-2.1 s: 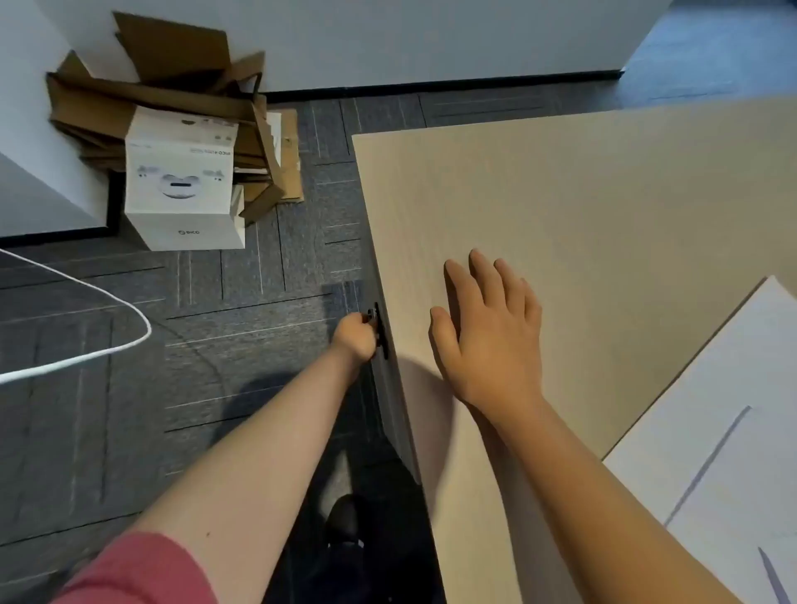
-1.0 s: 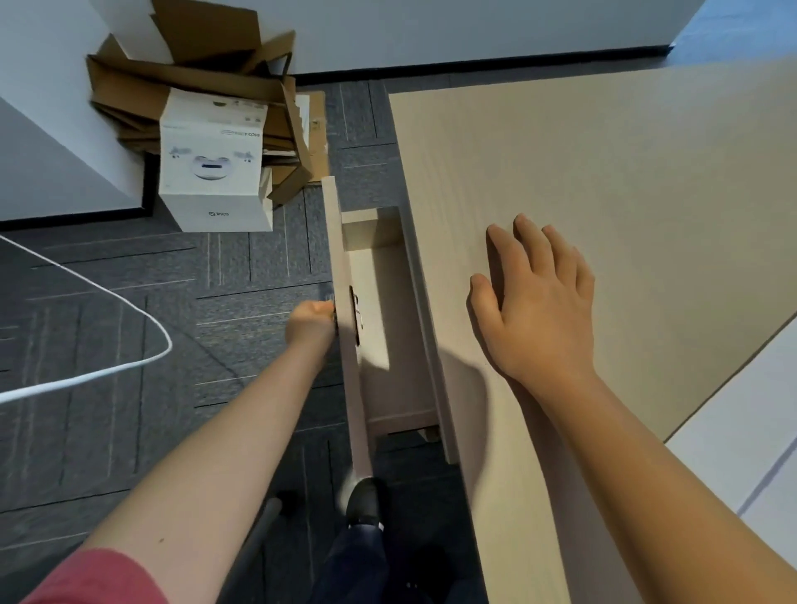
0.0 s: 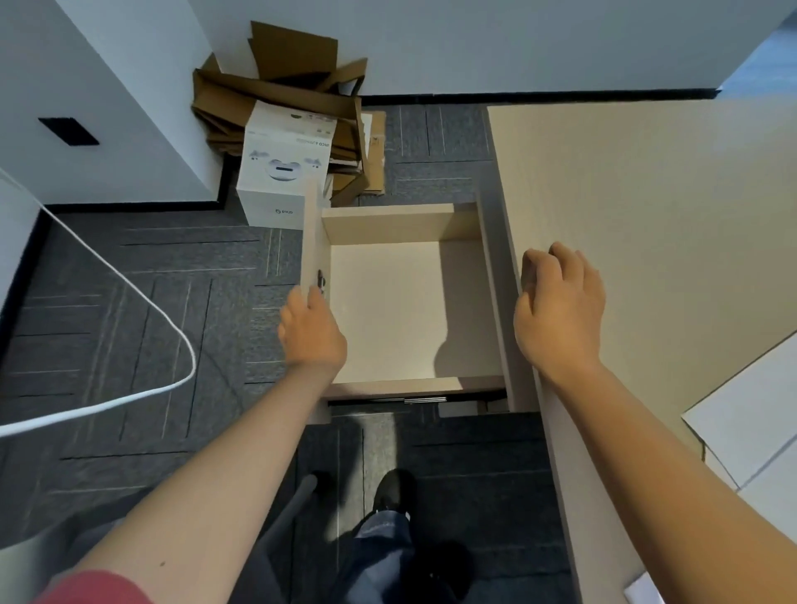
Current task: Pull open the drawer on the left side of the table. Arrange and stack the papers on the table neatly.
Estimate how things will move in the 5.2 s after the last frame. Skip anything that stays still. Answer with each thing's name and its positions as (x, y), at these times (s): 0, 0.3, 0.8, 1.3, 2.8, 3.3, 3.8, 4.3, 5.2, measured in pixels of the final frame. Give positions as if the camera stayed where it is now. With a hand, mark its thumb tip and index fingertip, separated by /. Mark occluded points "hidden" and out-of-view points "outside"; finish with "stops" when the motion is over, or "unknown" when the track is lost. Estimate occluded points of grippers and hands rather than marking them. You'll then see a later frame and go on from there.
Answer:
stack of white papers: (756, 436) (756, 436) (756, 436) outside outside outside outside outside outside
left hand: (318, 328)/(311, 289) (485, 232)/(500, 226) outside outside outside outside outside outside outside
right hand: (532, 292)/(529, 265) (644, 288)/(645, 257) outside outside outside outside outside outside outside

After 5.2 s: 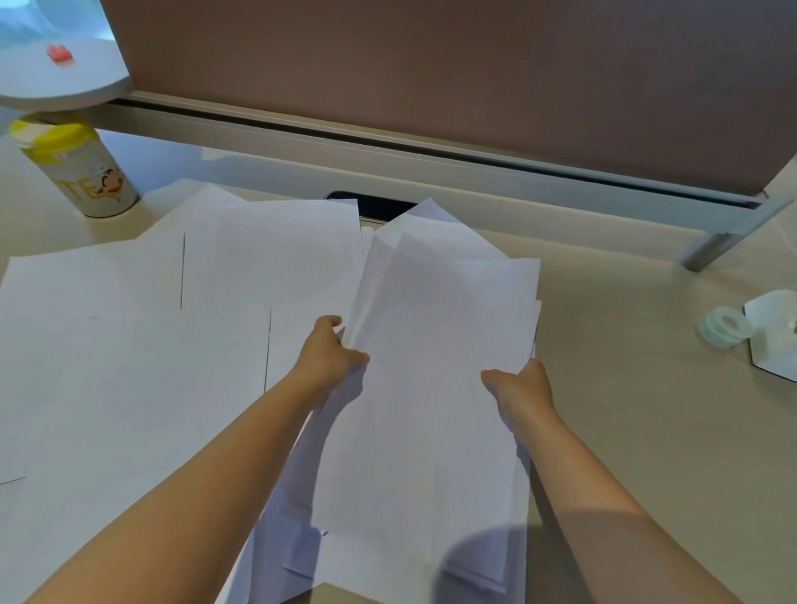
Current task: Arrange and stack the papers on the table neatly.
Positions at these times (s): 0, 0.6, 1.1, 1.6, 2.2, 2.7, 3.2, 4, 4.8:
stack of white papers: (430, 399) (415, 367) (421, 368) (311, 375) (222, 397) (217, 394) (157, 393) (122, 339) (183, 314)
left hand: (367, 354)/(353, 322) (323, 299)/(331, 311) (353, 347)/(360, 340) (219, 383)/(223, 389) (100, 431)/(101, 429) (93, 411)/(95, 413) (38, 421)/(43, 409) (21, 352)/(16, 338) (109, 338)/(87, 342)
right hand: (477, 375)/(494, 365) (494, 362)/(489, 355) (488, 392)/(481, 386) (401, 403)/(400, 396) (350, 346)/(380, 325) (339, 367)/(322, 358) (324, 342)/(312, 348) (231, 332)/(207, 342) (250, 336)/(236, 319)

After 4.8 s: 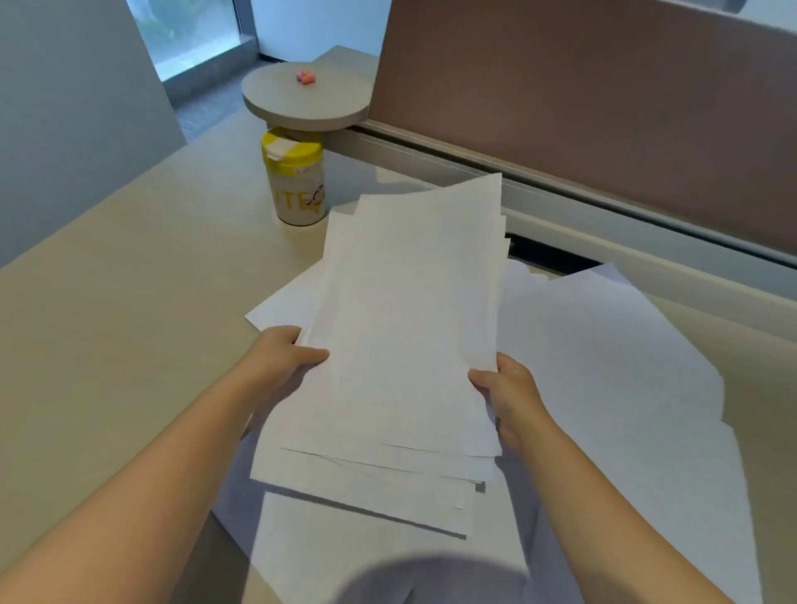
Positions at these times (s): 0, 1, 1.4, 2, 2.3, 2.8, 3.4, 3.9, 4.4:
stack of white papers: (405, 342) (456, 342) (567, 390) (582, 414) (584, 451) (560, 463) (602, 504) (586, 482) (577, 479)
left hand: (329, 352)/(315, 354) (379, 316)/(363, 324) (473, 334)/(450, 304) (457, 370)/(452, 363) (458, 349)/(459, 363) (470, 372)/(445, 353) (459, 426)/(462, 437) (492, 368)/(480, 385) (510, 429)/(496, 424)
right hand: (465, 376)/(459, 358) (512, 364)/(514, 346) (648, 436)/(666, 437) (686, 463)/(705, 467) (710, 486)/(697, 474) (678, 472)/(668, 468) (738, 531)/(742, 522) (687, 488)/(679, 488) (667, 473)/(677, 443)

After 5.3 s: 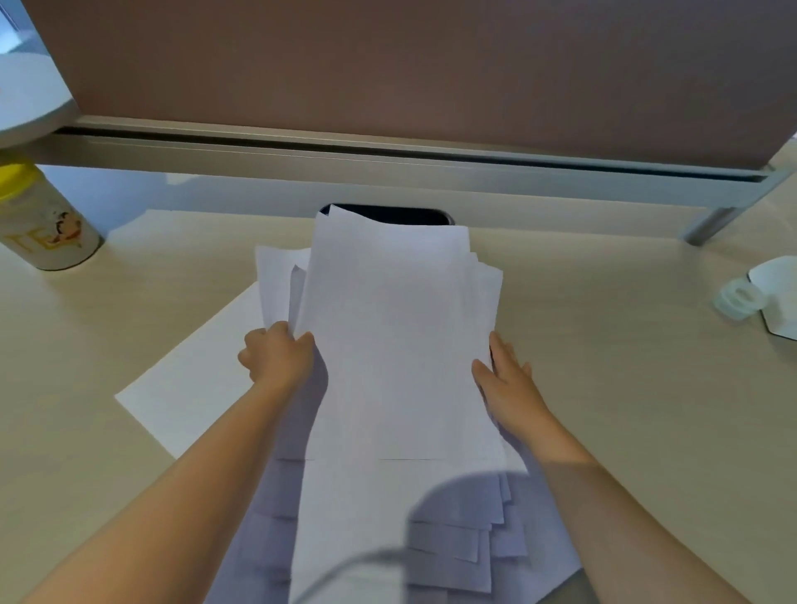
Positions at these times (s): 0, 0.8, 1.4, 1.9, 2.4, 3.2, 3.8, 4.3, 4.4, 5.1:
stack of white papers: (396, 392) (354, 407) (320, 488) (316, 471) (354, 437) (427, 444) (374, 410) (342, 440) (335, 440) (127, 31)
left hand: (298, 332)/(294, 344) (266, 357)/(260, 338) (206, 463)/(198, 448) (190, 478)/(188, 449) (245, 440)/(228, 427) (262, 422)/(213, 420) (249, 353)/(226, 347) (237, 423)/(227, 429) (226, 420)/(224, 414) outside
right hand: (476, 359)/(486, 326) (441, 376)/(428, 340) (453, 445)/(482, 435) (453, 435)/(463, 446) (480, 388)/(479, 381) (503, 382)/(494, 364) (442, 352)/(434, 350) (395, 379)/(389, 371) (392, 375)/(383, 373) (349, 167)/(365, 149)

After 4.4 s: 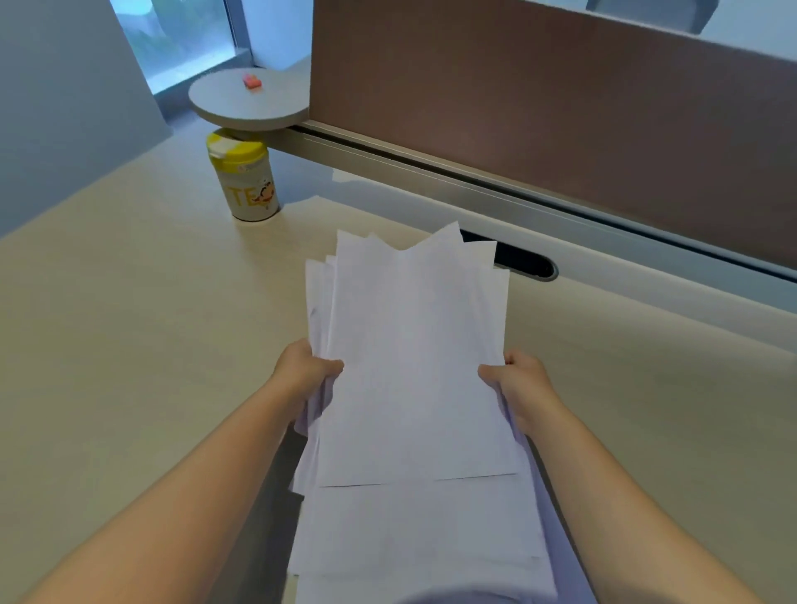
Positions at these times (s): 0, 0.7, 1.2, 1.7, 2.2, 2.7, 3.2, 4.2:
stack of white papers: (417, 411) (443, 86) (433, 186) (401, 223) (366, 179) (378, 208) (368, 206) (383, 219)
left hand: (340, 364)/(339, 359) (299, 154)/(289, 112) (347, 198)/(334, 177) (349, 211)/(335, 174) (279, 153)/(282, 102) (306, 187)/(306, 149) (274, 151)/(278, 115) (258, 64)/(266, 78)
right hand: (479, 375)/(473, 369) (538, 192)/(543, 184) (508, 222)/(517, 213) (475, 231)/(490, 201) (446, 194)/(464, 160) (447, 215)/(460, 188) (451, 204)/(474, 168) (467, 168)/(495, 137)

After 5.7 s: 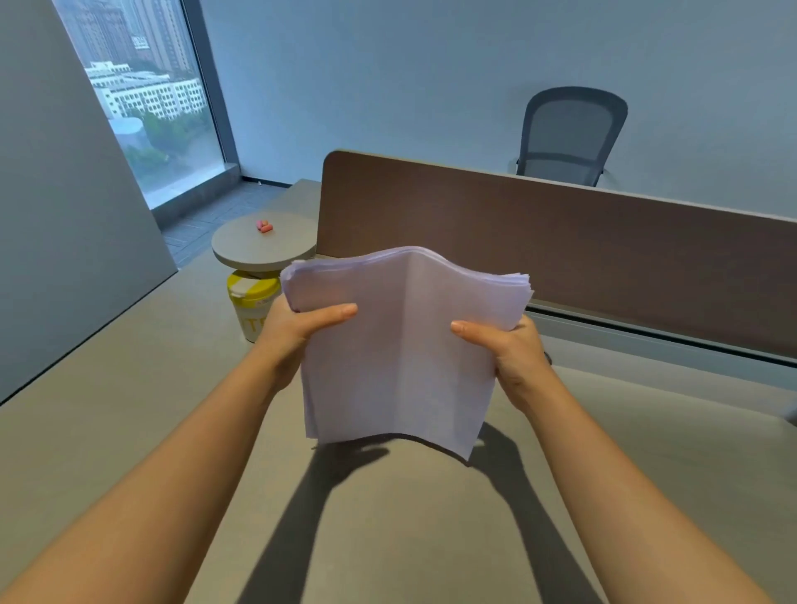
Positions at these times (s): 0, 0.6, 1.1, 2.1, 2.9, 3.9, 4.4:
stack of white papers: (405, 349) (402, 378) (401, 383) (378, 381) (362, 369) stops
left hand: (357, 313)/(348, 273) (336, 365)/(330, 316) (326, 306)/(321, 292) (334, 317)/(337, 319) (263, 347)/(247, 329) (267, 378)/(258, 345) (273, 388)/(262, 379)
right hand: (441, 325)/(460, 305) (455, 362)/(467, 337) (473, 350)/(472, 327) (437, 345)/(429, 336) (447, 365)/(451, 340) (454, 369)/(457, 347) (447, 381)/(464, 364)

